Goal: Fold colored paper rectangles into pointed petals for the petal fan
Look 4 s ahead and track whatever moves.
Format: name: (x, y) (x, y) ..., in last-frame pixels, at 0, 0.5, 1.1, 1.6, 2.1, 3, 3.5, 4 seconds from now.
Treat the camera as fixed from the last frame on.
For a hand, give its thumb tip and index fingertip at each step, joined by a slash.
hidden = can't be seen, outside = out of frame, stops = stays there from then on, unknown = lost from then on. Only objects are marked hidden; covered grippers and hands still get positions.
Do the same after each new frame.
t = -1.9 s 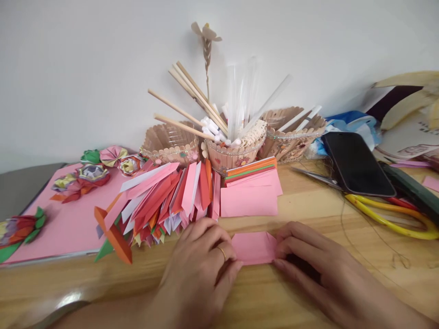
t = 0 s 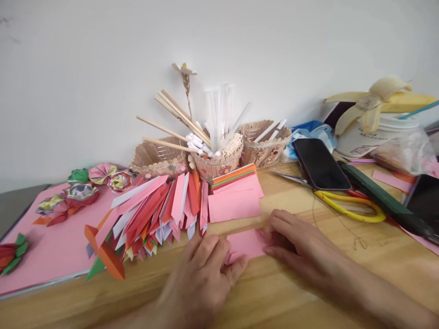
pink paper petal: (246, 245) (245, 246) (242, 260) (235, 255) (239, 249) (237, 250) (238, 248) (242, 246)
left hand: (238, 260)/(249, 253) (231, 262)/(244, 256) (217, 256)/(226, 247) (215, 253)/(231, 248) (223, 254)/(225, 261) (224, 258)/(224, 268) (220, 250)/(218, 263) (230, 257)/(238, 250)
right hand: (269, 241)/(274, 249) (282, 260)/(256, 261) (287, 300)/(271, 315) (261, 260)/(242, 248) (266, 257)/(249, 251) (259, 249)/(256, 259) (255, 241)/(259, 254) (262, 249)/(247, 248)

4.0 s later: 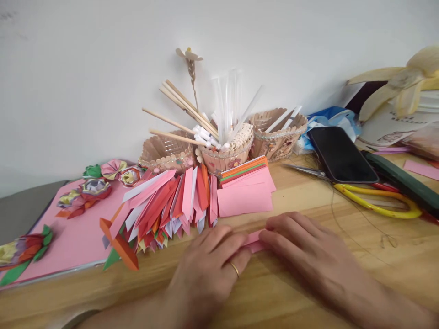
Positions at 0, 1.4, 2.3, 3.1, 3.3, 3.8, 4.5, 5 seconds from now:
left hand: (242, 252)/(250, 245) (226, 276)/(240, 258) (234, 247)/(235, 256) (238, 243)/(243, 244) (243, 250)/(246, 244) (221, 269)/(230, 253) (228, 279)/(228, 264) (229, 273)/(230, 263)
right hand: (276, 245)/(260, 243) (291, 256)/(268, 239) (261, 241)/(262, 253) (259, 236)/(261, 244) (260, 232)/(265, 237) (272, 228)/(273, 234) (290, 263)/(268, 235) (270, 237)/(272, 251)

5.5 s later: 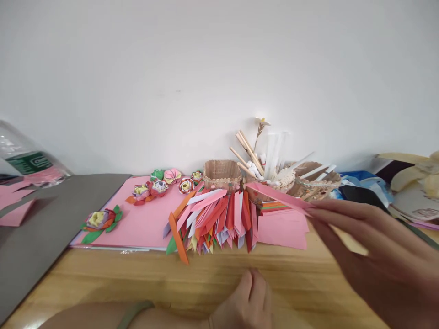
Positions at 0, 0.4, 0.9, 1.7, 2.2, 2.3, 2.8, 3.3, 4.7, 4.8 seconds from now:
pink paper rectangle: hidden hidden hidden hidden hidden (287, 211) (290, 218) (288, 270) (291, 285) (292, 285)
stack of colored paper rectangles: (282, 223) (282, 223) (280, 220) (287, 218) (282, 210) (283, 211) (288, 218) stops
left hand: (278, 308)/(266, 289) (272, 303)/(265, 290) (263, 256)/(273, 238) (269, 267)/(275, 255) (273, 277)/(274, 269) (273, 278)/(273, 270) (273, 276)/(274, 270) (287, 292)/(296, 284) (256, 282)/(264, 286) (256, 282)/(265, 287)

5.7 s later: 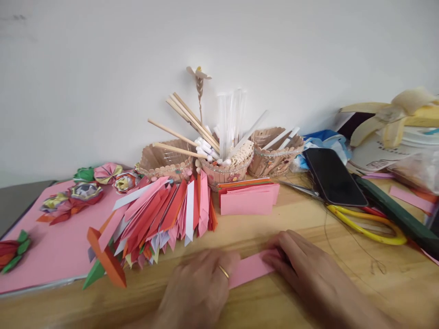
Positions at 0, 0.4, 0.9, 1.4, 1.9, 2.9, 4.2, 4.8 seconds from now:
pink paper rectangle: (250, 269) (260, 263) (260, 268) (257, 267) (243, 277) (238, 261) (262, 273) (260, 263)
left hand: (222, 265)/(235, 263) (239, 289)/(263, 275) (241, 309)/(249, 274) (238, 307)/(246, 273) (222, 321)/(227, 278) outside outside/(251, 312) outside/(249, 313)
right hand: (267, 251)/(273, 262) (269, 252)/(272, 262) (276, 248)/(265, 245) outside/(244, 283) outside/(251, 279) (267, 262)/(255, 239) (266, 301)/(270, 314) (265, 284)/(269, 298)

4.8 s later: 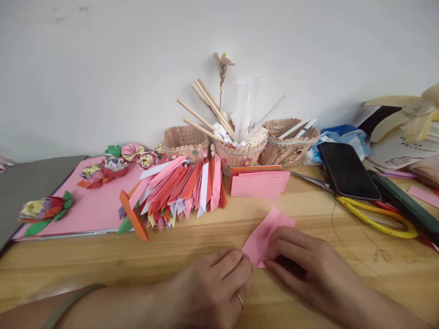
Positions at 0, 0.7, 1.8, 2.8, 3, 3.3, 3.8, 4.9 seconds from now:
pink paper rectangle: (266, 238) (265, 236) (277, 288) (277, 291) (272, 289) (272, 289) (271, 290) (272, 294)
left hand: (246, 283)/(253, 275) (253, 280)/(260, 265) (246, 265)/(250, 255) (247, 268)/(253, 258) (243, 265)/(253, 254) stops
right hand: (269, 256)/(271, 268) (268, 251)/(270, 261) (271, 260)/(273, 275) (265, 245)/(269, 255) (264, 242)/(267, 252) (270, 244)/(265, 250) (268, 248)/(261, 253) (270, 255)/(262, 259)

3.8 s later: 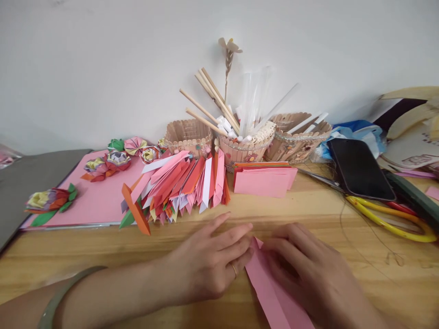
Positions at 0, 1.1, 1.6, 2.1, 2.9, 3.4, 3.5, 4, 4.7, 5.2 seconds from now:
pink paper rectangle: (274, 290) (275, 294) (277, 294) (272, 287) (260, 240) (258, 237) (257, 238) (257, 236) (274, 280) (275, 286)
left hand: (245, 262)/(255, 251) (244, 264)/(257, 250) (245, 264)/(256, 252) (242, 262)/(256, 247) (249, 280)/(249, 276) (250, 279)/(239, 283) (250, 278)/(241, 282) (254, 277)/(254, 271) (246, 274)/(251, 267) (247, 271)/(251, 260)
right hand: (272, 247)/(265, 252) (274, 255)/(266, 257) (276, 257)/(260, 254) unknown

